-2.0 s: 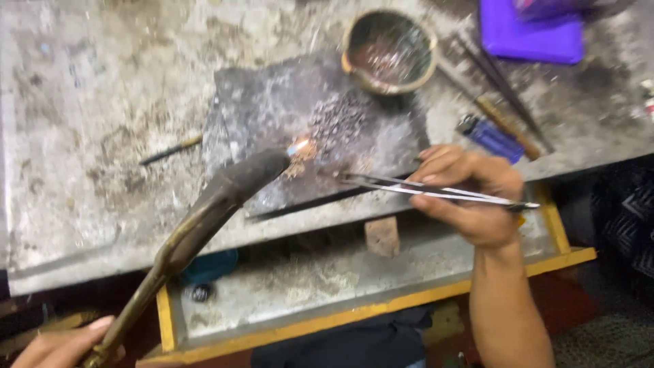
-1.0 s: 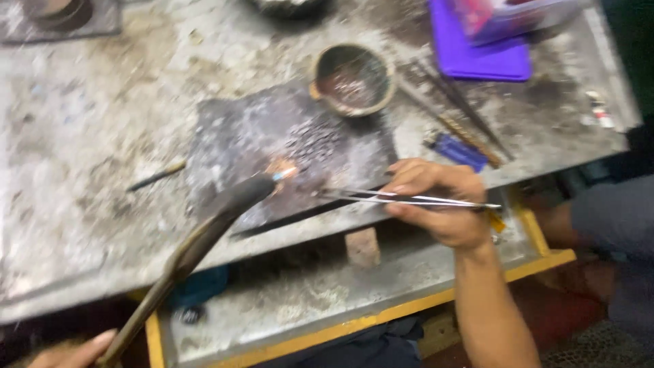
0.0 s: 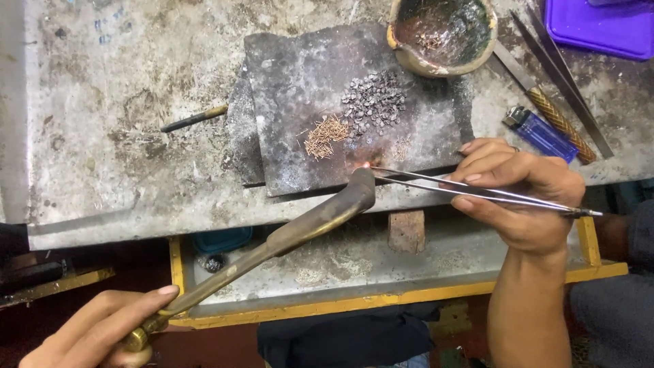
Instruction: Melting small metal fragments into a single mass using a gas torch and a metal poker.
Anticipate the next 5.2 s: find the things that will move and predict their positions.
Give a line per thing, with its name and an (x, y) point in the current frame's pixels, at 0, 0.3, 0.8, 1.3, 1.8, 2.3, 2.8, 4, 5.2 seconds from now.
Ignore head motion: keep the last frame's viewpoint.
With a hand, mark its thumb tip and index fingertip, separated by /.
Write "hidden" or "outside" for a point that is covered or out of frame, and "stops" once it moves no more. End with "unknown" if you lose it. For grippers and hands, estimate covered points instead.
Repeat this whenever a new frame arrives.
brass gas torch: (274, 245) (279, 244) (283, 247) (281, 252) (255, 256) (230, 248) (228, 246) (258, 260) (278, 250)
long steel tweezers: (484, 193) (485, 192) (483, 193) (482, 192) (524, 169) (523, 155) (521, 152) (502, 179) (489, 184)
left hand: (154, 347)/(177, 293) (145, 343)/(178, 292) (145, 344)/(179, 294) (144, 351)/(175, 295) (130, 357)/(153, 305) (124, 356)/(132, 300) (119, 360)/(129, 298) (120, 360)/(159, 308) (131, 336)/(173, 299)
right hand: (451, 202)/(476, 185) (452, 200)/(477, 184) (447, 199)/(472, 183) (446, 199)/(472, 181) (509, 159)/(535, 167) (506, 138)/(531, 157) (509, 136)/(532, 153) (479, 174)/(502, 171) (463, 188)/(485, 182)

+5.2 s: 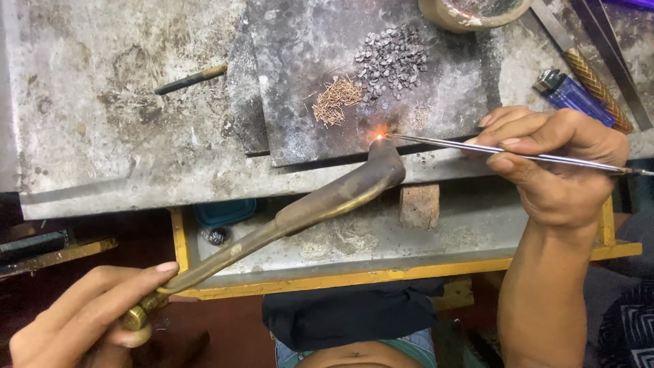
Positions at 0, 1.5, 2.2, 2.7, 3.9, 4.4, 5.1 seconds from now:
brass gas torch: (284, 223) (287, 223) (289, 222) (289, 222) (265, 232) (254, 232) (235, 253)
long steel tweezers: (519, 154) (509, 154) (509, 153) (510, 155) (506, 156) (506, 153) (524, 193)
left hand: (132, 308)/(175, 271) (128, 301)/(182, 267) (135, 302)/(184, 267) (127, 301)/(183, 265) (131, 318)/(155, 275) (123, 318)/(148, 273) (113, 341)/(128, 289)
right hand: (488, 158)/(514, 152) (482, 156)/(508, 152) (481, 157)/(507, 151) (482, 155)/(507, 151) (483, 155)/(503, 155) (486, 154)/(508, 157) (538, 209)/(544, 192)

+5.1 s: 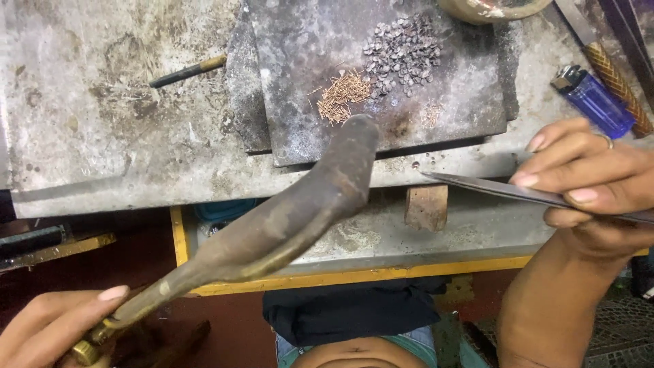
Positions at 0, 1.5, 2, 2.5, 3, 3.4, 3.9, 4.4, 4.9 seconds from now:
brass gas torch: (235, 251) (184, 130) (195, 129) (242, 161) (262, 175) (222, 181) (114, 175) (29, 152) (51, 160)
long steel tweezers: (542, 197) outside outside (585, 244) (547, 248) outside outside (611, 118) (535, 152)
blue lighter: (595, 102) (633, 93) outside (584, 194) (513, 205) (643, 84) (608, 82) stops
left hand: (109, 343)/(124, 290) (71, 115)/(85, 90) (102, 144)/(111, 117) (161, 289)/(170, 239) (157, 302)/(168, 252) (145, 315)/(133, 263) (112, 320)/(97, 269) (77, 311)/(76, 284) (81, 312)/(105, 297)
right hand: (556, 214)/(563, 196) (593, 104)/(640, 73) outside (532, 143)/(522, 112) (457, 171)/(466, 154) (603, 86)/(639, 40) outside outside (492, 156)/(524, 140)

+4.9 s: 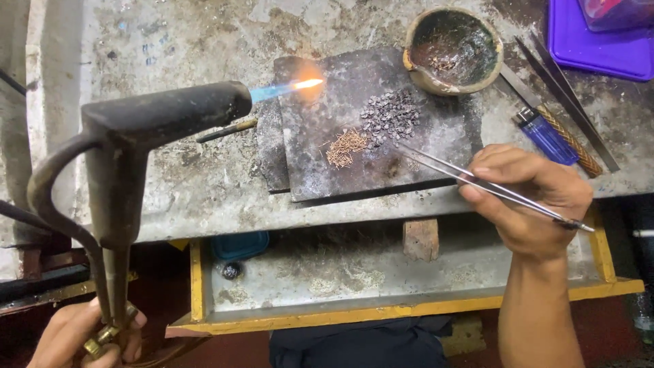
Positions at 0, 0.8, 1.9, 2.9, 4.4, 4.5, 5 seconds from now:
brass gas torch: (115, 199) (133, 203) (262, 232) (277, 238) (294, 251) (291, 245) (246, 237)
long steel tweezers: (494, 188) (479, 188) (490, 191) (489, 189) (519, 165) (527, 169) (528, 176)
left hand: (118, 332)/(139, 319) (121, 329)/(128, 290) (162, 344)/(179, 287) (169, 357)/(188, 291) (172, 338)/(195, 292) (169, 335)/(194, 290) (152, 343)/(160, 296)
right hand: (463, 192)/(484, 179) (456, 180)/(468, 184) (467, 192)/(485, 185) (468, 189)/(483, 185) (514, 174)/(534, 163) (525, 172)/(545, 170) (518, 165)/(538, 176)

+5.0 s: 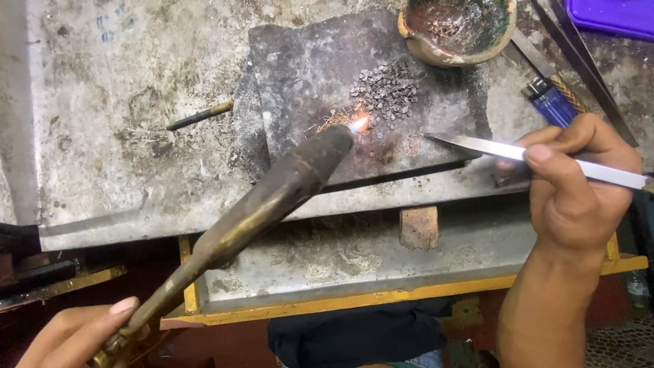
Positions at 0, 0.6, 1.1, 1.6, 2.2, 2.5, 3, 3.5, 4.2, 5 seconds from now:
brass gas torch: (231, 233) (226, 232) (210, 222) (215, 220) (212, 221) (221, 228) (253, 238) (275, 236) (283, 246) (287, 252)
long steel tweezers: (544, 159) (541, 162) (561, 153) (573, 136) (574, 75) (510, 59) (572, 153) (506, 175) stops
left hand: (132, 355)/(138, 303) (134, 357)/(136, 298) (130, 350)/(130, 294) (131, 350)/(133, 294) (129, 351)/(129, 298) (131, 354)/(136, 305) (142, 364)/(153, 302) (146, 350)/(176, 300) (161, 362)/(179, 301) (156, 347)/(177, 299)
right hand: (532, 148)/(554, 159) (523, 175)/(550, 161) (543, 149)/(575, 149) (562, 117)/(594, 134) (510, 75)/(552, 97) (481, 57)/(522, 80) (539, 141)/(583, 146) (478, 182)/(496, 172) stops

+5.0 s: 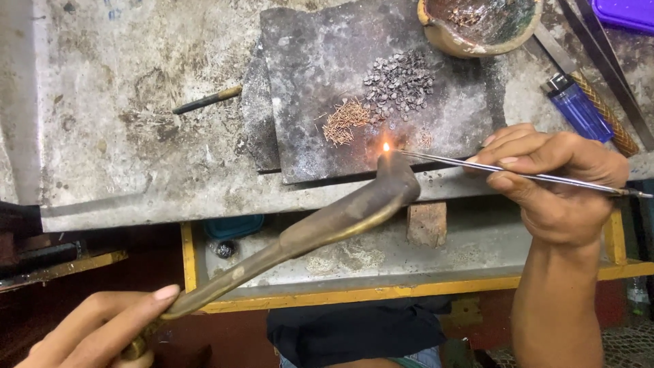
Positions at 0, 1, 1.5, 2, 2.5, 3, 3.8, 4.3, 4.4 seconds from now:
left hand: (155, 334)/(178, 286) (154, 330)/(179, 288) (152, 334)/(177, 286) (158, 329)/(181, 285) (163, 333)/(186, 284) (167, 332)/(188, 280) (172, 339)/(190, 280) stops

